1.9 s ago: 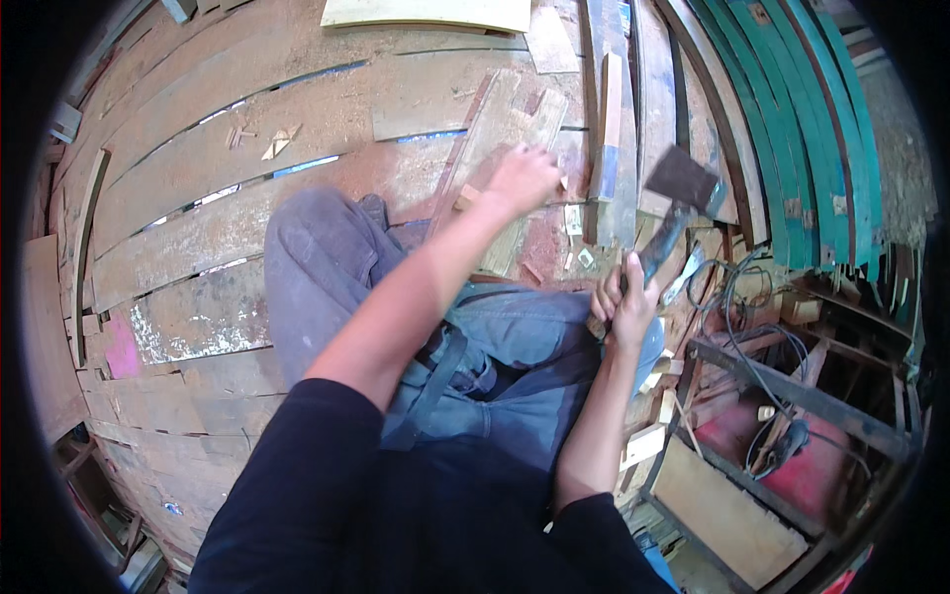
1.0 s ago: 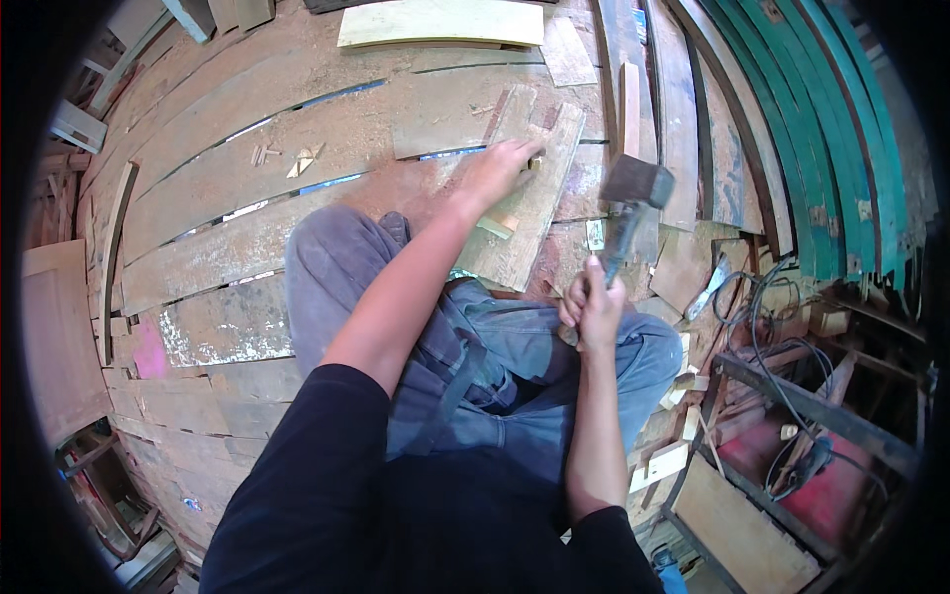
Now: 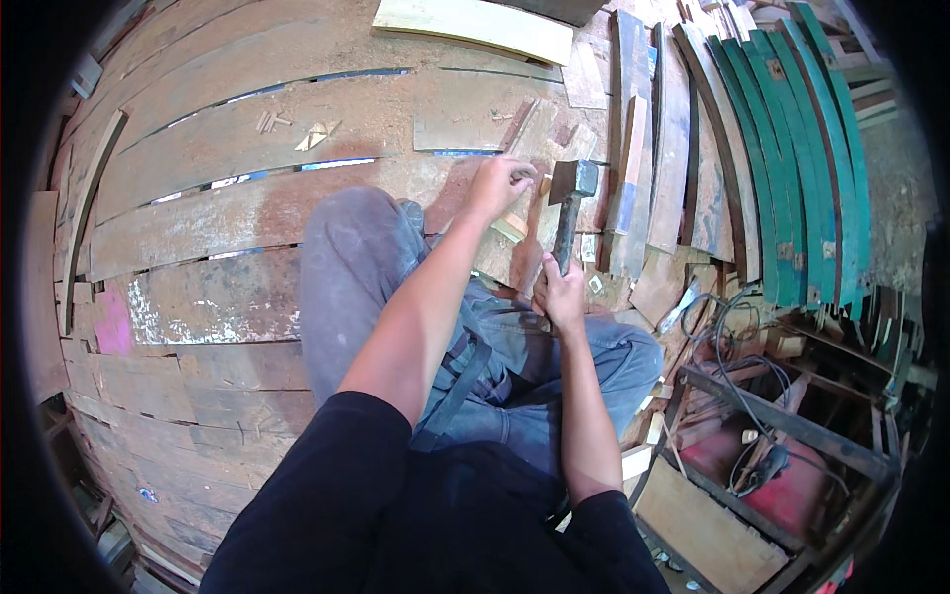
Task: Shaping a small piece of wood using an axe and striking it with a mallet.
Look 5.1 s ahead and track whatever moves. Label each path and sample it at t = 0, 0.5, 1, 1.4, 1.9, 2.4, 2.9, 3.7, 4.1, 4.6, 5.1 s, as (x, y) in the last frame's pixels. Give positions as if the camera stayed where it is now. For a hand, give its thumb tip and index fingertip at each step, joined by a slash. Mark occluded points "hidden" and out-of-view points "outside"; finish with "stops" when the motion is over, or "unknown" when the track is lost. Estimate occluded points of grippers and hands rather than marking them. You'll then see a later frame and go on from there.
axe with dark handle: (568, 217) (631, 201) (572, 216) (578, 217) (639, 247) (637, 240) (641, 244) (641, 244) (640, 248) (639, 252) (631, 244)
small wood block: (509, 227) (509, 227) (509, 227) (509, 227) (509, 227) (509, 227) (509, 227) (509, 227) (509, 227) (509, 227) (525, 215)
triangular wood wedge: hidden hidden hidden hidden hidden hidden (584, 240) (389, 107) (334, 93) stops
triangular wood wedge: (540, 168) (544, 181) (544, 181) (548, 182) (570, 193) (583, 242) (582, 242) hidden hidden (311, 114) (311, 108)
left hand: (530, 182)/(532, 170) (513, 153)/(512, 144) (532, 179)/(532, 165) (545, 190)/(547, 172) (568, 203)/(577, 185) (577, 267)/(590, 224) (567, 259)/(587, 228) (554, 275)/(559, 255) (493, 274)/(519, 259) (287, 129)/(292, 106) (506, 202)/(537, 204)
right hand: (545, 255)/(550, 273) (583, 233)/(576, 251) (549, 247)/(549, 269) (556, 243)/(554, 265) (610, 265)/(603, 283) (618, 257)/(632, 265) (584, 259)/(590, 231) (382, 117)/(384, 102) (530, 137)/(529, 129) (638, 278)/(640, 282) (597, 274)/(618, 280)

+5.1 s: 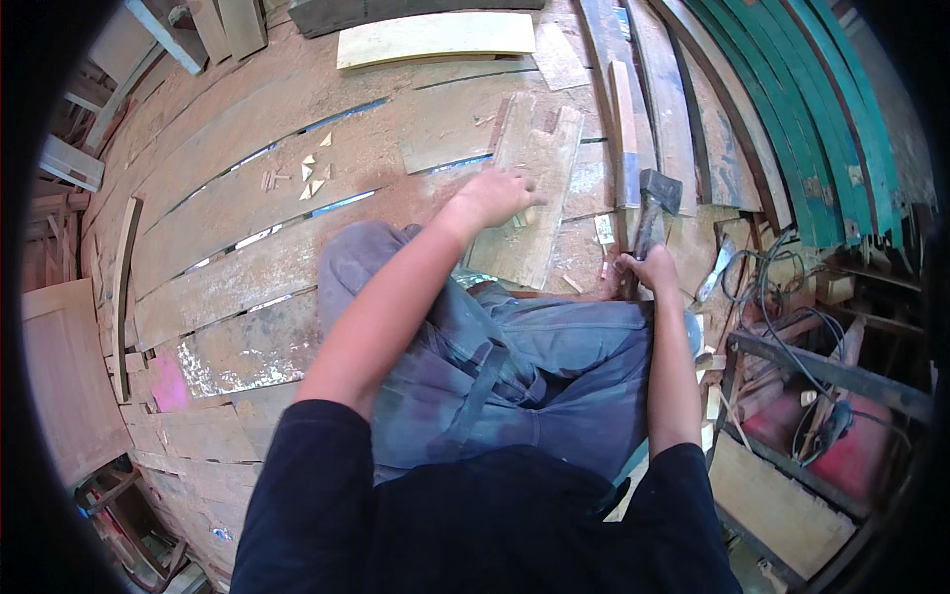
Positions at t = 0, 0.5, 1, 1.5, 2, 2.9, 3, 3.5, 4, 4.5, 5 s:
axe with dark handle: (650, 220) (665, 219) (550, 225) (544, 235) (606, 193) (610, 191) (592, 203) (585, 210) (632, 244) (610, 228) (609, 227)
small wood block: (525, 215) (519, 193) (533, 195) (537, 193) (539, 187) (535, 185) (530, 188) (526, 189) (520, 191) stops
triangular wood wedge: hidden hidden hidden hidden hidden hidden hidden (540, 192) (550, 182) (432, 155) (324, 143)
left hand: (511, 206)/(542, 201) (510, 209)/(502, 189) (513, 208)/(512, 192) (515, 204)/(514, 191) (515, 194)/(516, 186) (517, 194)/(517, 182) (513, 195)/(512, 183) (515, 197)/(514, 186) (544, 192)/(548, 191) (343, 143)/(332, 134) (475, 152)/(473, 131)
right hand: (624, 257)/(648, 259) (647, 243)/(645, 269) (552, 267)/(557, 292) (550, 271)/(554, 297) (604, 247)/(606, 276) (590, 241)/(589, 264) (576, 248)/(572, 268) (582, 252)/(583, 278) (625, 264)/(616, 284) (609, 257)/(598, 277) (599, 260)/(595, 278)

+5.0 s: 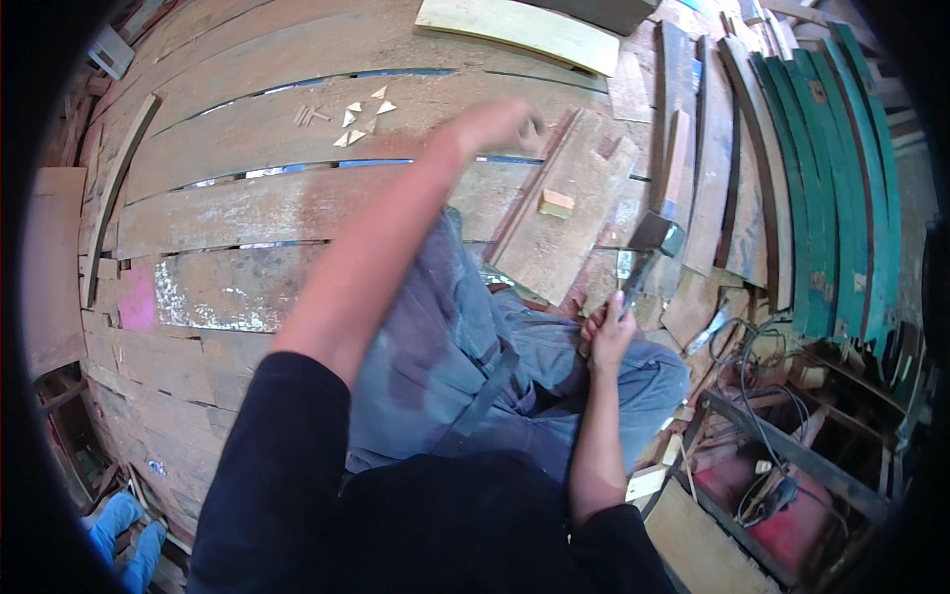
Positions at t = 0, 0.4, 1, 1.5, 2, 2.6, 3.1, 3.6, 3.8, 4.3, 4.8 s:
axe with dark handle: (643, 267) (622, 265) (599, 249) (597, 249) (598, 250) (701, 234) (590, 248) (673, 240) (596, 249) (615, 242) (601, 245)
small wood block: (557, 203) (565, 209) (569, 206) (571, 206) (571, 206) (568, 203) (566, 205) (573, 207) stops
left hand: (534, 152)/(537, 131) (555, 213)/(565, 202) (562, 209)/(563, 196) (562, 206)/(564, 194) (563, 205)/(567, 193) (556, 204)/(560, 192) (557, 208)/(561, 195) (561, 208)/(561, 196) (564, 206)/(567, 193) stops
right hand: (618, 293)/(609, 309) (600, 296)/(594, 315) (580, 288)/(574, 309) (579, 287)/(574, 309) (581, 287)/(574, 311) (654, 277)/(635, 301) (575, 280)/(570, 306) (625, 284)/(613, 295) (583, 283)/(576, 298) (591, 283)/(585, 300) (582, 279)/(574, 300)

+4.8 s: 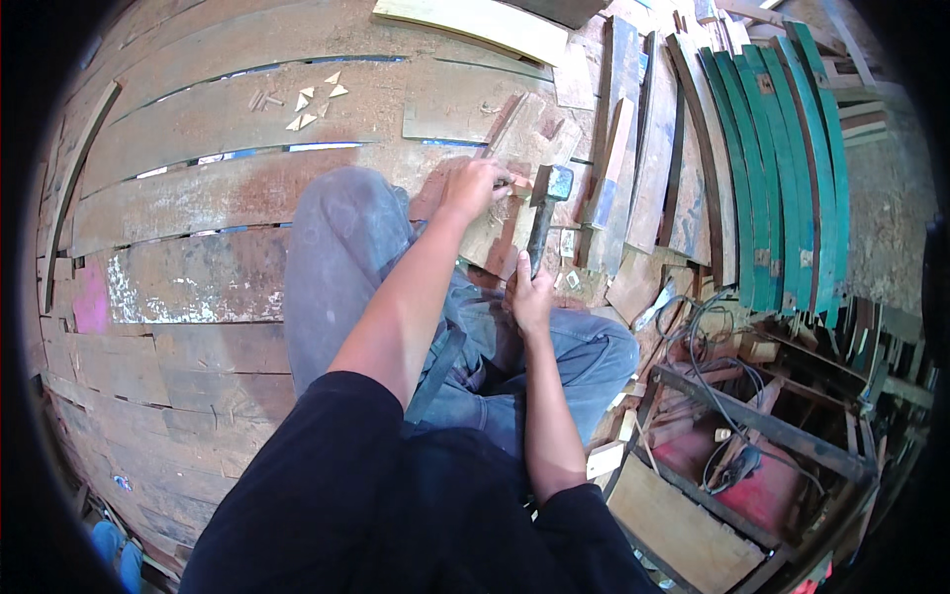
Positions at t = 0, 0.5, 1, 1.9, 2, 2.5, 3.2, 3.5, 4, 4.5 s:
axe with dark handle: (543, 220) (553, 218) (544, 220) (545, 226) (545, 225) (656, 231) (557, 221) (618, 239) (620, 248) (597, 231)
triangular wood wedge: hidden hidden hidden hidden hidden hidden hidden (541, 191) (439, 72) (386, 87)
left hand: (510, 189)/(510, 179) (511, 189)/(508, 176) (512, 187)/(510, 175) (510, 193)/(510, 182) (510, 194)/(511, 183) (511, 186)/(509, 178) (508, 186)/(507, 176) (526, 192)/(532, 169) (435, 94)/(442, 73) (357, 68)/(363, 51)
right hand: (525, 252)/(518, 274) (533, 250)/(528, 271) (523, 252)/(518, 272) (530, 260)/(523, 287) (528, 260)/(521, 286) (606, 257)/(589, 264) (542, 255)/(532, 272) (598, 260)/(578, 270) (607, 262)/(588, 269) (580, 255)/(567, 271)

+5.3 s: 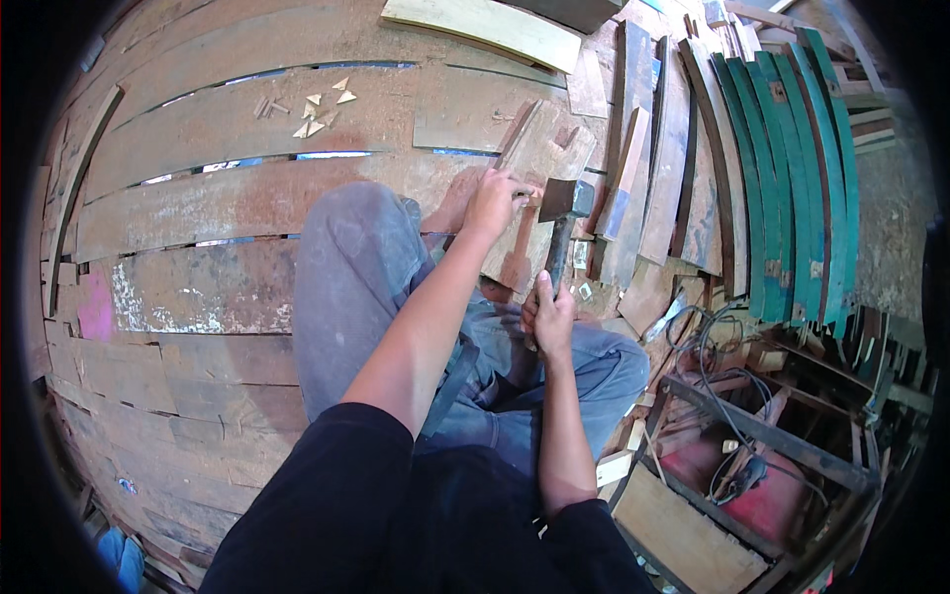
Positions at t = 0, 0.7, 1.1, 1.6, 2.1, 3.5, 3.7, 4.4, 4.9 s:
right hand: (544, 272)/(540, 293) (546, 270)/(541, 291) (547, 269)/(543, 290) (542, 267)/(539, 288) (537, 271)/(532, 289) (553, 272)/(548, 295) (545, 271)/(539, 297) (528, 272)/(523, 300) (524, 276)/(520, 300)

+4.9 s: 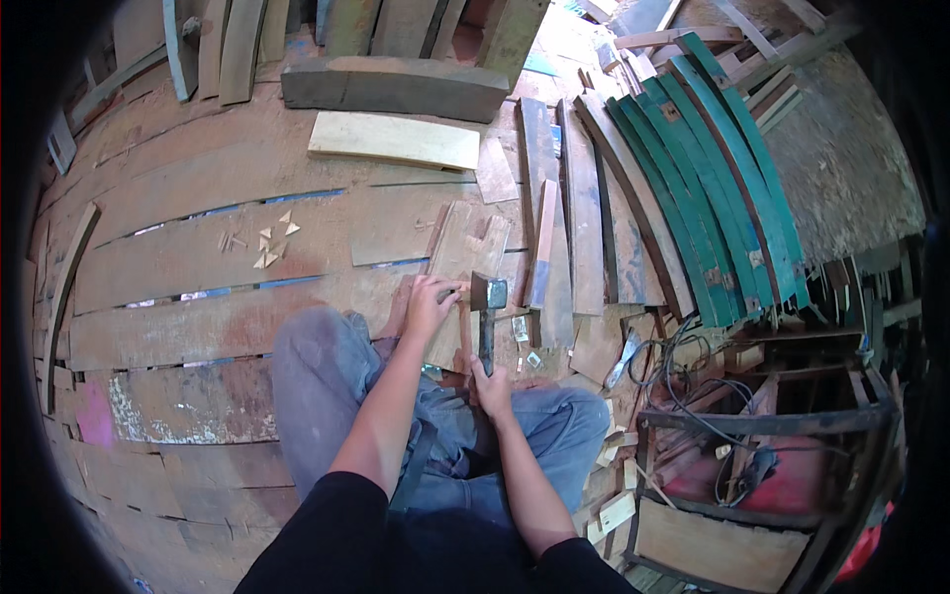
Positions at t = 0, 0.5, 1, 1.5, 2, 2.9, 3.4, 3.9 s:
axe with dark handle: (487, 319) (548, 299) (492, 315) (524, 315) (495, 317) (539, 319) (509, 323) (504, 323)
small wood block: (463, 294) (469, 285) (466, 288) (472, 285) (471, 288) (485, 290) stops
left hand: (457, 294)/(459, 283) (461, 289)/(461, 278) (463, 293)/(466, 280) (465, 291)/(469, 278) (467, 294)/(471, 282) (478, 295)/(479, 284) stops
right hand: (475, 357)/(476, 379) (511, 338)/(507, 361) (481, 352)/(482, 374) (497, 348)/(498, 370) (484, 355)/(485, 376) (506, 354)/(504, 375) (494, 356)/(492, 375) (491, 355)/(492, 376)

